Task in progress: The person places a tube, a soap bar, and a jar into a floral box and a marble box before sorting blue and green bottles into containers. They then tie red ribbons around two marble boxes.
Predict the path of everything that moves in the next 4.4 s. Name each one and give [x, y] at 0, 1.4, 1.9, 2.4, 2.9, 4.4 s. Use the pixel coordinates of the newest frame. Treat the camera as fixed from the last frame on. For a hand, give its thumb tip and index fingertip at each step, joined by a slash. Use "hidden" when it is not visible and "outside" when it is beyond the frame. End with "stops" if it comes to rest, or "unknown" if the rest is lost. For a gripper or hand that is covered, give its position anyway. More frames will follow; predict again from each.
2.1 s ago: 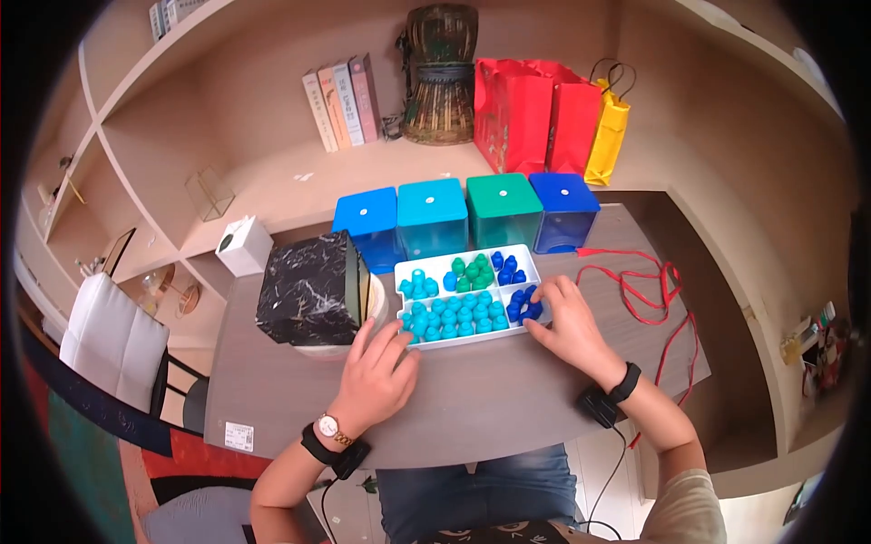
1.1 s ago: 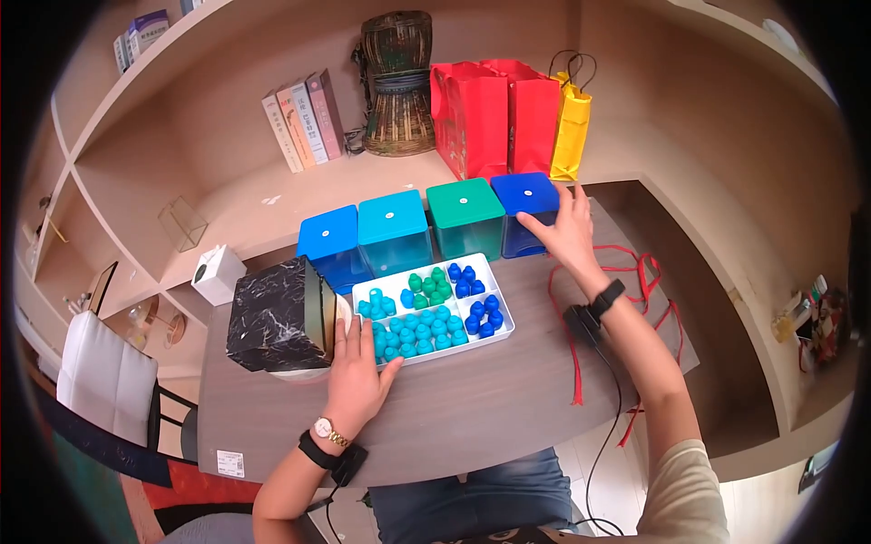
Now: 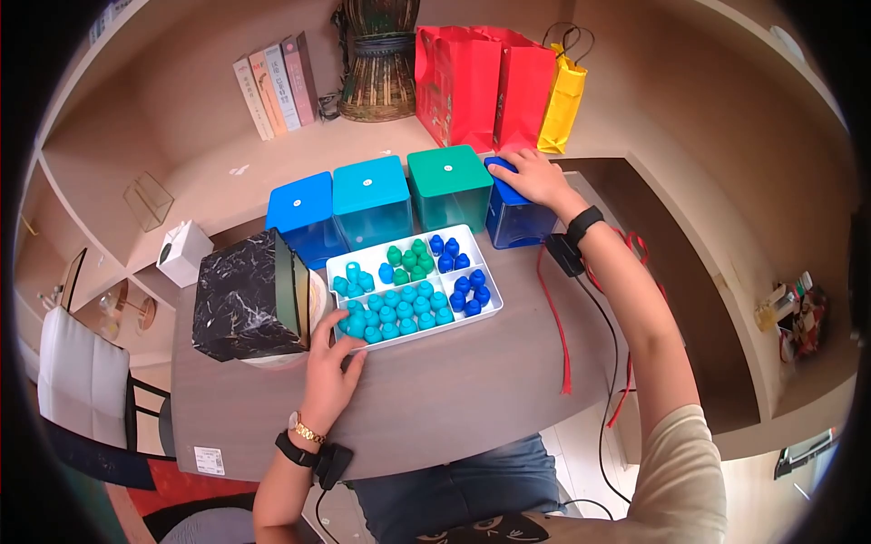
dark blue container: [520, 204] [540, 227] [541, 225] [539, 226] stops
clear drawer of the dark blue container: [523, 226] [553, 260] [561, 255] [559, 257] [566, 267] [501, 314]
left hand: [365, 356]/[361, 349] [514, 276]/[499, 252] [542, 289]/[517, 255] [542, 290]/[512, 250] [545, 299]/[512, 261] [459, 415]/[465, 402]
right hand: [491, 170]/[500, 155] [589, 226]/[578, 229] [594, 234]/[582, 239] [589, 238]/[581, 242] [599, 236]/[581, 243] [501, 303]/[490, 300]

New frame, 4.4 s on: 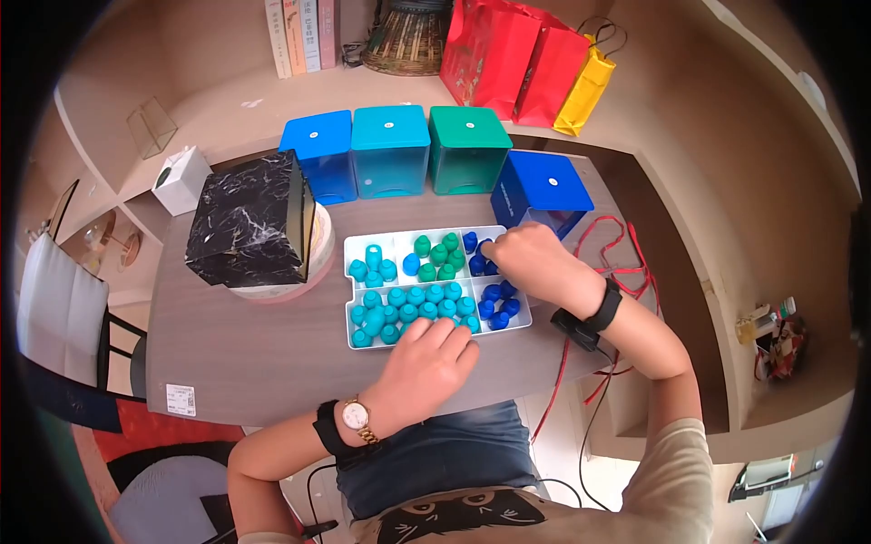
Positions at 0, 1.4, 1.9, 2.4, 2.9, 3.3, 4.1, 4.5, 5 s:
small dark blue bottle: [470, 241] [470, 241] [471, 244] [557, 234] [539, 255] [528, 268] stops
small dark blue bottle: [486, 246] [486, 246] [486, 246] [486, 246] [486, 246] [486, 246] [485, 240] [562, 236] [540, 267]
left hand: [457, 365]/[464, 352] [516, 370]/[533, 369] [513, 370]/[531, 361] [512, 367]/[530, 361] [514, 369]/[531, 368] [512, 368]/[529, 350] [514, 372]/[532, 363] stops
right hand: [508, 261]/[497, 256] [506, 277]/[496, 269] [478, 232]/[476, 233] [571, 237]/[570, 226] [542, 269]/[543, 257] [552, 256]/[554, 247] [508, 230]/[501, 227] [587, 238]/[581, 231] [557, 268]/[553, 262]

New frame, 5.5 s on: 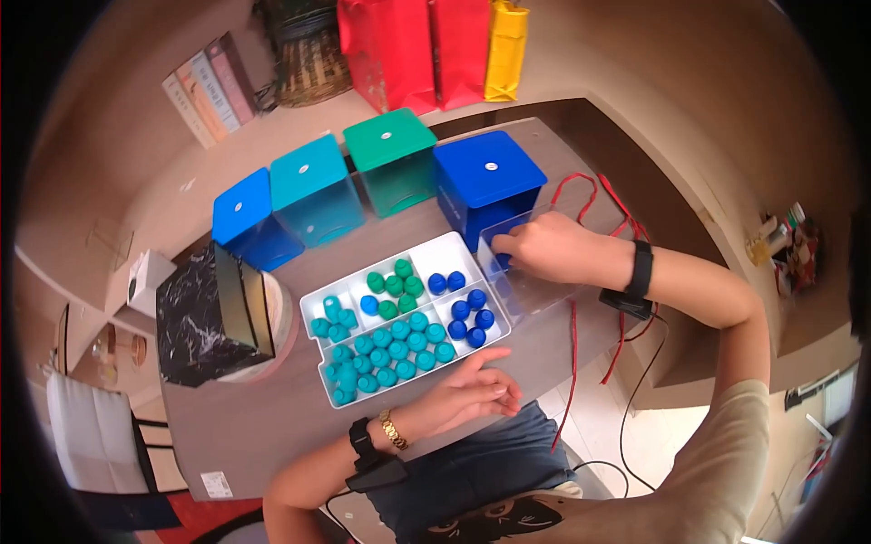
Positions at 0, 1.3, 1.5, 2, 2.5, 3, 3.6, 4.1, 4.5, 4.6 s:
small dark blue bottle: [437, 283] [499, 217] [534, 250] [518, 257] hidden hidden hidden hidden hidden hidden
small dark blue bottle: [456, 280] [456, 280] [456, 280] [456, 280] [456, 280] [435, 275] [537, 248] hidden hidden hidden
left hand: [498, 389]/[514, 351] [497, 388]/[514, 355] [497, 385]/[515, 359] [499, 389]/[520, 375] stops
right hand: [521, 262]/[512, 250] [519, 223]/[508, 212] [555, 242]/[544, 235] [537, 248]/[529, 241] [463, 265]/[454, 261] [455, 270]/[457, 252] [554, 244]/[558, 236] [548, 248]/[551, 248] stops

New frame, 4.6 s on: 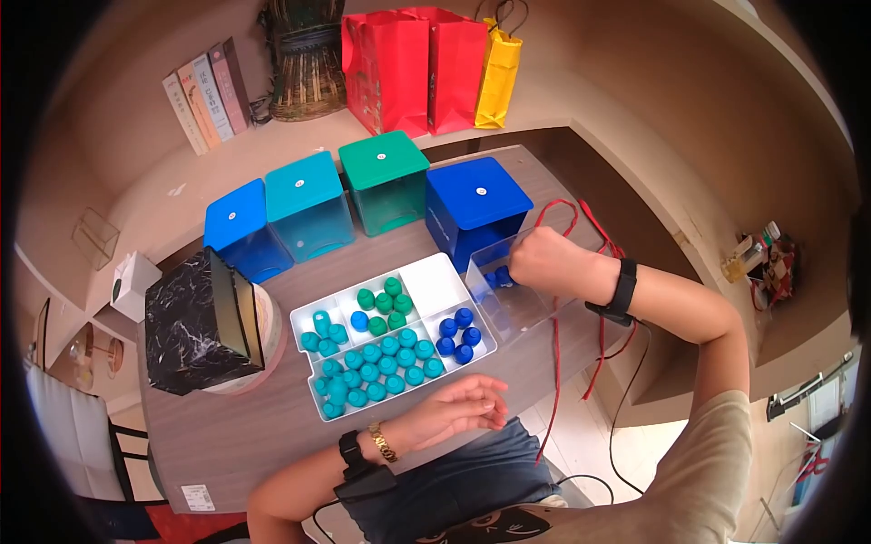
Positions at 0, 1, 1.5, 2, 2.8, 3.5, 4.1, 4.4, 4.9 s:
small dark blue bottle: [448, 328] [447, 329] [468, 308] [521, 276] [521, 284] hidden hidden hidden hidden
small dark blue bottle: [464, 318] [464, 318] [464, 318] [464, 318] [464, 318] [494, 300] [520, 284] [511, 289] hidden
right hand: [531, 267]/[534, 269] [454, 319]/[454, 311] [473, 298]/[487, 288] [538, 272]/[529, 268] [534, 278]/[528, 272] [474, 316]/[471, 314] [532, 278]/[521, 273] [522, 286]/[514, 281] [502, 305]/[498, 293]

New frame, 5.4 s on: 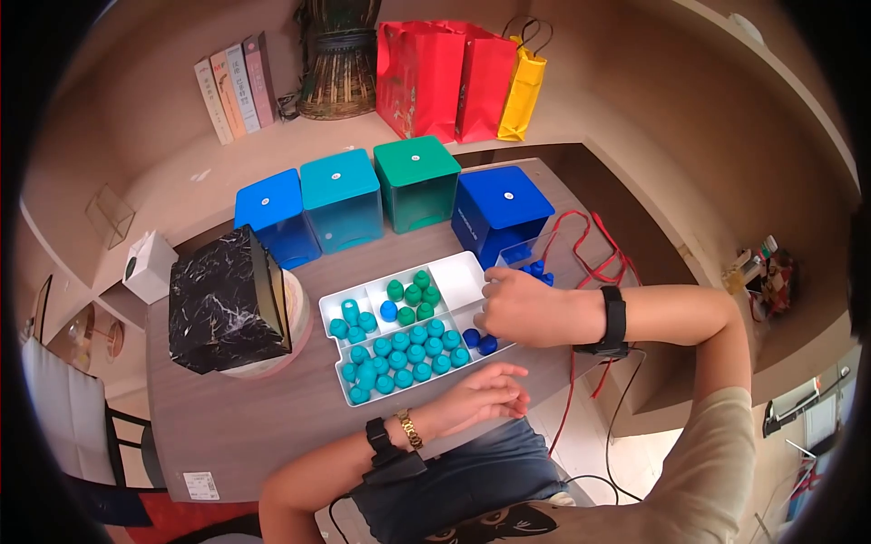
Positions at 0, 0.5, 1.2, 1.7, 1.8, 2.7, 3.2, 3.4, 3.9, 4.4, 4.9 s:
small dark blue bottle: [517, 304] [541, 274] hidden hidden hidden hidden hidden hidden hidden hidden hidden
small dark blue bottle: [471, 337] [471, 337] [471, 337] [490, 323] [494, 320] [530, 291] [512, 298] [531, 291] hidden hidden hidden
small dark blue bottle: [487, 344] [487, 344] [487, 344] [487, 344] [487, 344] [487, 344] [487, 344] [487, 344] [488, 335] [490, 324] [564, 276]
right hand: [509, 320]/[505, 320] [559, 272]/[550, 260] [540, 278]/[536, 269] [491, 330]/[482, 321] [487, 332]/[478, 324] [544, 288]/[538, 281] [517, 291]/[514, 283] [527, 268]/[525, 261] [508, 343]/[507, 335] [506, 307]/[504, 300] [580, 273]/[574, 267]

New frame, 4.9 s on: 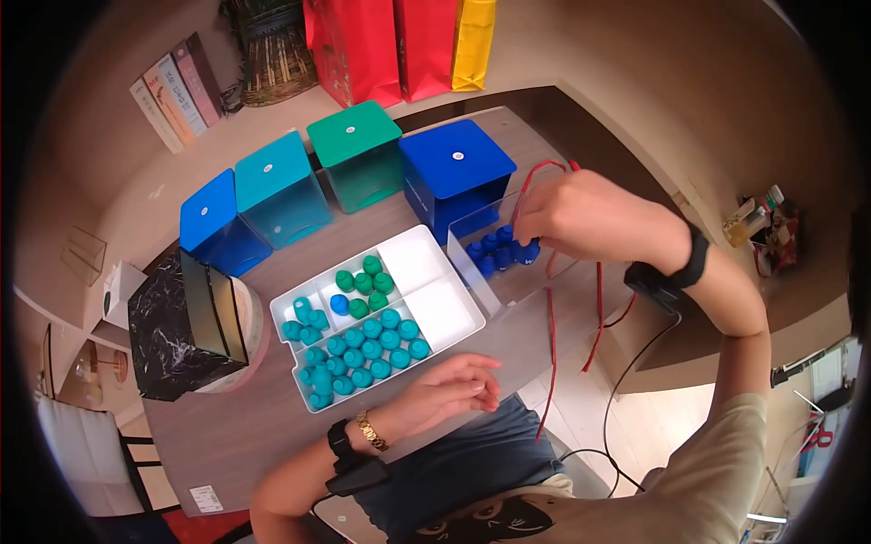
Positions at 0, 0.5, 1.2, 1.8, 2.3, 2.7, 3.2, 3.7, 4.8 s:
dark blue container: [456, 174] [456, 174] [456, 174] [456, 174] [456, 174] [448, 178] [451, 158] [415, 126] [416, 124]
clear drawer of the dark blue container: [498, 254] [498, 254] [494, 256] [476, 238] [466, 211] [466, 213] [459, 189] [420, 156] [425, 149]
small dark blue bottle: [527, 250] [526, 263] [516, 274] [507, 254] [480, 219] hidden hidden hidden hidden
right hand: [547, 245]/[538, 239] [538, 263]/[529, 253] [550, 288]/[550, 278] [536, 263]/[539, 257] [512, 229]/[498, 204] [487, 218]/[457, 171] [481, 181]/[460, 142] [434, 147]/[414, 113] [391, 178]/[376, 184]

